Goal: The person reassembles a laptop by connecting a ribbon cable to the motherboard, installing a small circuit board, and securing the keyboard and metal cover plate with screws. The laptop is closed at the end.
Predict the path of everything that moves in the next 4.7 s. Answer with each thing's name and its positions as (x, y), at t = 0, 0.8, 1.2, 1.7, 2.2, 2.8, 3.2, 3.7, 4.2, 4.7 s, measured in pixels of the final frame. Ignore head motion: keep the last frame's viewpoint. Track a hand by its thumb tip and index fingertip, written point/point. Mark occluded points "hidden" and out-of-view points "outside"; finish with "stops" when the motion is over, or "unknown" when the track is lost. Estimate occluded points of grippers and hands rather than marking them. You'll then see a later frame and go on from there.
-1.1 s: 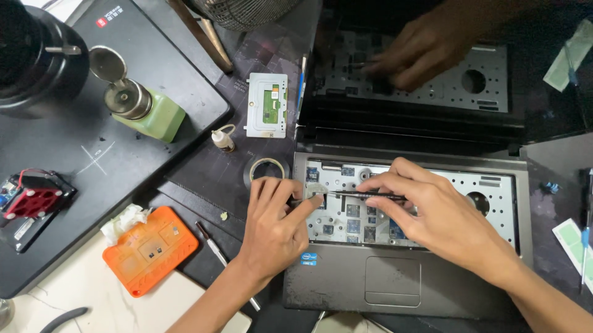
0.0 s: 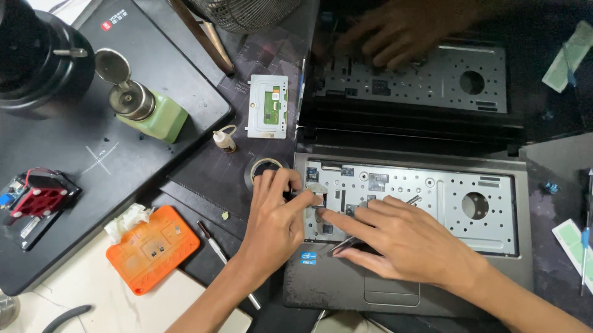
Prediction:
black Acer laptop: (412, 139) (412, 139) (412, 139) (412, 139) (412, 139) (412, 139) (420, 148) (415, 143) (411, 176) (426, 211)
dark metal tweezers: (371, 228) (373, 228) (413, 238) (580, 236) (567, 253) stops
left hand: (296, 206)/(314, 197) (299, 205)/(319, 196) (302, 207)/(318, 193) (367, 193)/(361, 154) (384, 190)/(368, 147) (374, 183)/(373, 148) (375, 182)/(375, 145) (373, 178)/(372, 141) (358, 189)/(341, 181) (328, 200)/(332, 187)
right hand: (343, 257)/(329, 213) (334, 255)/(331, 203) (398, 253)/(400, 225) (560, 228)/(573, 212) (581, 207)/(577, 190) outside outside outside (578, 195)/outside (511, 293)/(520, 276)

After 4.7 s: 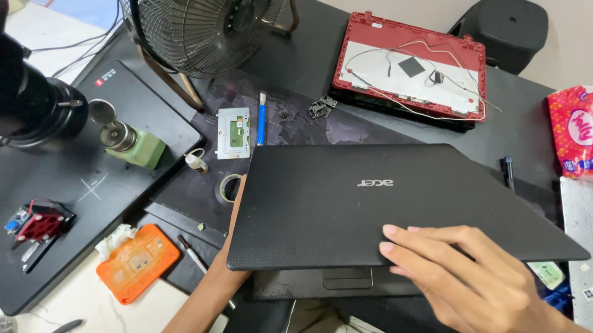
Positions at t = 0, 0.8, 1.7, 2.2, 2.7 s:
black Acer laptop: (375, 211) (379, 220) (364, 226) (364, 226) (354, 232)
left hand: (282, 209)/(285, 196) (269, 146)/(267, 143) (273, 150)/(264, 147) (275, 148)/(271, 140) (278, 156)/(265, 131)
right hand: (400, 262)/(395, 243) (383, 301)/(377, 270) (356, 307)/(355, 285) (357, 307)/(355, 285) (395, 288)/(395, 254)

